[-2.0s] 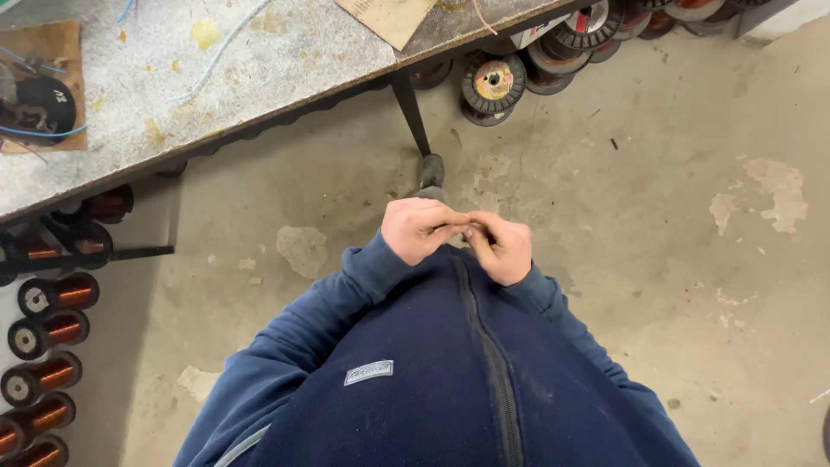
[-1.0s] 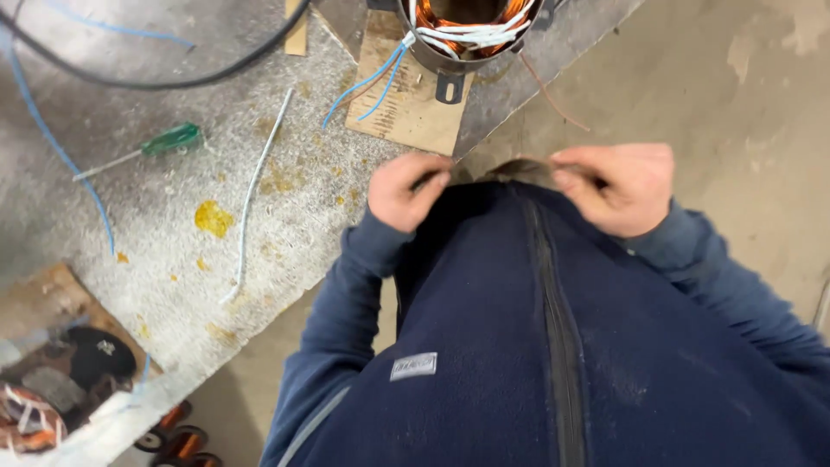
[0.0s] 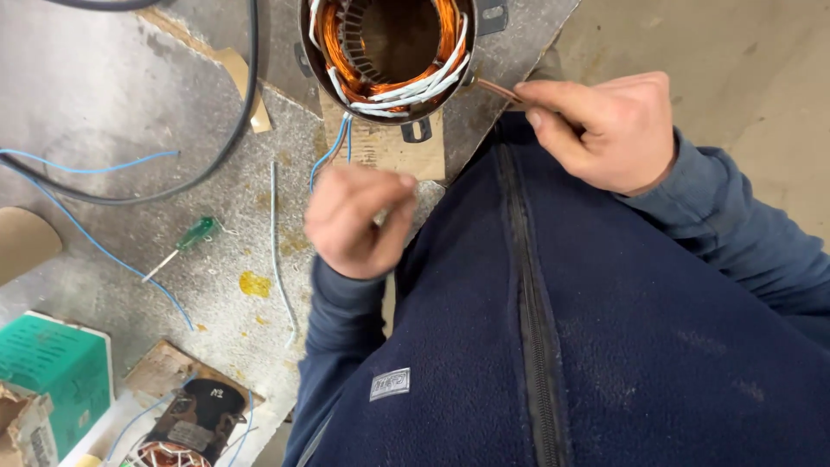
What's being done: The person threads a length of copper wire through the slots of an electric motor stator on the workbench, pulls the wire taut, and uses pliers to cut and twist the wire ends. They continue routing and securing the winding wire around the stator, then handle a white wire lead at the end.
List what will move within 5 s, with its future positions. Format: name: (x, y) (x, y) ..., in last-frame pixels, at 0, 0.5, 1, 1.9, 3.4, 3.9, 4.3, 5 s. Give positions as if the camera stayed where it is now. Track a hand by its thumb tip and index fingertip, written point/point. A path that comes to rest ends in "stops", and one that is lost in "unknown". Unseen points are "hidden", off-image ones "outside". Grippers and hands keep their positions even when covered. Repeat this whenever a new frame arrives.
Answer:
motor stator with copper windings: (389, 44) (381, 46) (389, 45) (365, 23) (349, 13) (372, 24) (379, 32) (371, 18)
left hand: (408, 188)/(404, 181) (413, 110)/(411, 91) (397, 110)/(387, 87) (359, 106)/(360, 106) (365, 108)/(375, 84) (388, 121)/(401, 91) (394, 120)/(406, 96) (387, 108)/(398, 78)
right hand: (534, 113)/(527, 92) (521, 124)/(510, 105) (508, 120)/(495, 103) (502, 102)/(517, 97) (506, 98)/(531, 96) (490, 100)/(503, 92) (477, 115)/(479, 105) (487, 90)/(490, 86)

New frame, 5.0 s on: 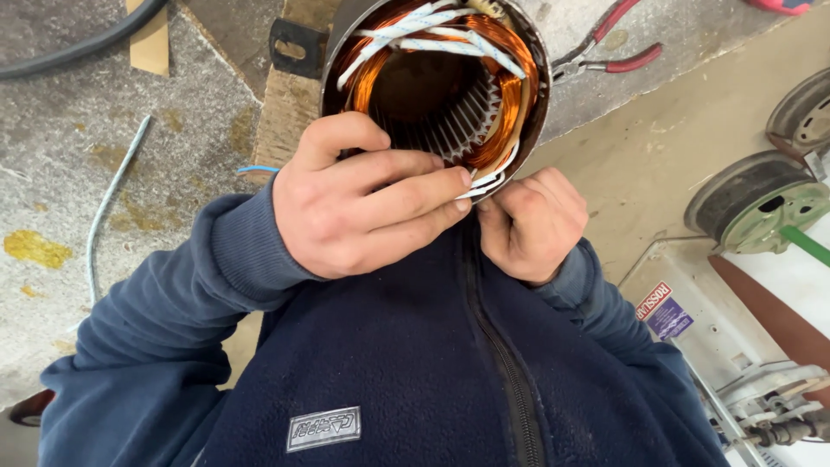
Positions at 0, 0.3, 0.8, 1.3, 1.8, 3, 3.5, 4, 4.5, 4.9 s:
motor stator with copper windings: (434, 88) (427, 100) (412, 115) (405, 126) (443, 140) (432, 125) (432, 85) (441, 66) (427, 54) (428, 53)
left hand: (427, 209)/(460, 194) (419, 203)/(458, 195) (423, 182)/(444, 182) (382, 175)/(413, 166) (439, 219)/(452, 212) (446, 222)/(459, 212) (451, 220)/(477, 215) (442, 201)/(471, 210) (433, 186)/(456, 195) (443, 191)/(474, 191)
right hand: (482, 187)/(495, 196) (484, 184)/(498, 193) (477, 204)/(494, 194) (482, 243)/(481, 238) (455, 276)/(471, 260) (483, 204)/(472, 188) (500, 203)/(510, 182) (481, 181)/(485, 176) (475, 182)/(485, 173) (476, 176)/(482, 187)

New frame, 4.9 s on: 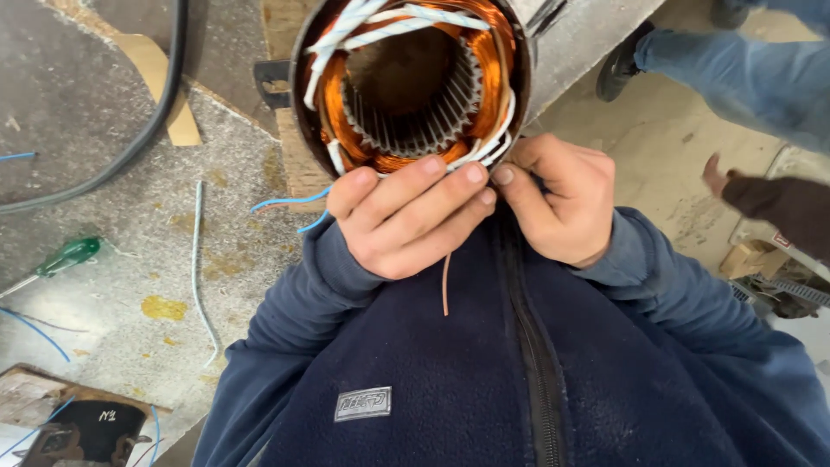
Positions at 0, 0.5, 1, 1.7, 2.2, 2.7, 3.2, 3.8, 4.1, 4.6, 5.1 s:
motor stator with copper windings: (410, 80) (406, 79) (410, 73) (418, 61) (406, 60) (401, 62) (391, 65) (393, 50) (396, 51) (392, 46) (390, 43)
loose length of brown wire: hidden hidden hidden hidden hidden hidden hidden hidden hidden (505, 134) (516, 149)
left hand: (464, 192)/(488, 186) (456, 198)/(492, 183) (457, 196)/(492, 178) (455, 169)/(472, 114) (451, 147)/(492, 100) (448, 142)/(501, 82) (456, 152)/(507, 99) (448, 146)/(501, 104) (447, 149)/(500, 102) (446, 148)/(501, 104) (490, 176)/(527, 144)
right hand: (505, 163)/(514, 172) (501, 164)/(509, 163) (507, 156)/(515, 160) (502, 139)/(506, 135) (502, 144)/(505, 143) (492, 144)/(504, 144) (487, 143)/(500, 143) (497, 141)/(507, 142) (499, 140)/(509, 139) (523, 154)/(531, 153) (557, 175)/(561, 163)

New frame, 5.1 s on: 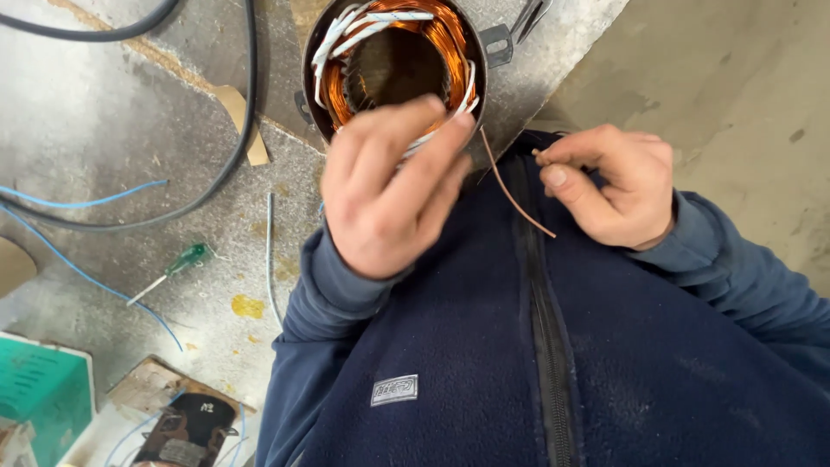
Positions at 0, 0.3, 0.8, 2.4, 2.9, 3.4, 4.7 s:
loose length of brown wire: (538, 154) (556, 135) (592, 129) (194, 331) (345, 235) stops
left hand: (458, 154)/(462, 114) (536, 211)/(532, 187) (543, 208)/(548, 199) (39, 319)/(51, 285) (177, 227)/(75, 193) (397, 233)/(365, 209) (409, 150)/(436, 35)
right hand: (551, 162)/(555, 150) (547, 192)/(553, 180) (548, 209)/(552, 197) (579, 78)/(586, 59) unknown

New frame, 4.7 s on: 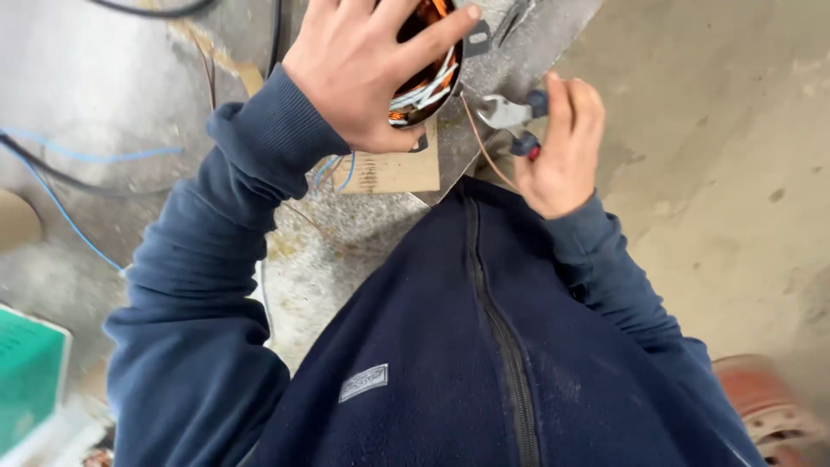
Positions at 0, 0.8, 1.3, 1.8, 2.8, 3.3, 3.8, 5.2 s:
motor stator with copper windings: (412, 62) (442, 24) (440, 28) (439, 17) (428, 26) (423, 38) (400, 45) (428, 55)
red and blue cutting pliers: (516, 119) (533, 43) (528, 26) (524, 31) (515, 27) (501, 89) (488, 134) (503, 139)
left hand: (407, 119)/(457, 10) (439, 62)/outside (439, 61)/outside (434, 65)/outside (414, 78)/outside (408, 102)/outside (390, 116)/(450, 11) (410, 109)/(463, 19)
right hand: (533, 140)/(557, 72) (521, 90)/outside (533, 77)/outside (535, 70)/outside (526, 85)/outside (518, 149)/(480, 76) (509, 188)/(480, 116) (512, 189)/(494, 131)

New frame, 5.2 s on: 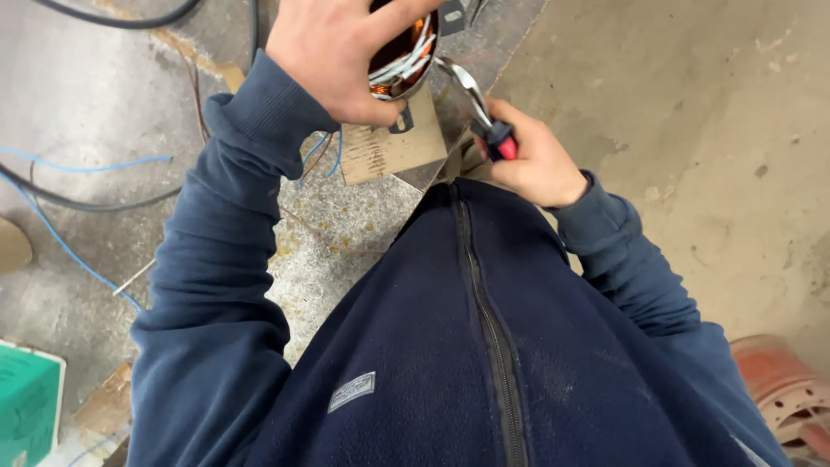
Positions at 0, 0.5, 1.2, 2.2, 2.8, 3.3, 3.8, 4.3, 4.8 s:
motor stator with copper windings: (396, 45) (360, 75) (264, 141) (264, 141) (320, 62) (323, 64) (328, 67) (327, 70) (339, 73)
red and blue cutting pliers: (485, 119) (618, 150) (506, 153) outside stops
left hand: (386, 104)/(425, 1) (363, 125)/(392, 33) (414, 212)/(395, 174) (305, 178)/(290, 164) (368, 128)/(358, 105) (369, 130)/(364, 106) (367, 134)/(361, 103) (371, 133)/(359, 112) (378, 135)/(371, 123)
right hand: (502, 171)/(476, 115) (619, 194)/(618, 135) (563, 172)/(500, 142) (495, 17)/outside (430, 129)/(422, 118) (423, 122)/(415, 112) (420, 121)/(418, 114) (419, 122)/(419, 117) (412, 122)/(417, 111)

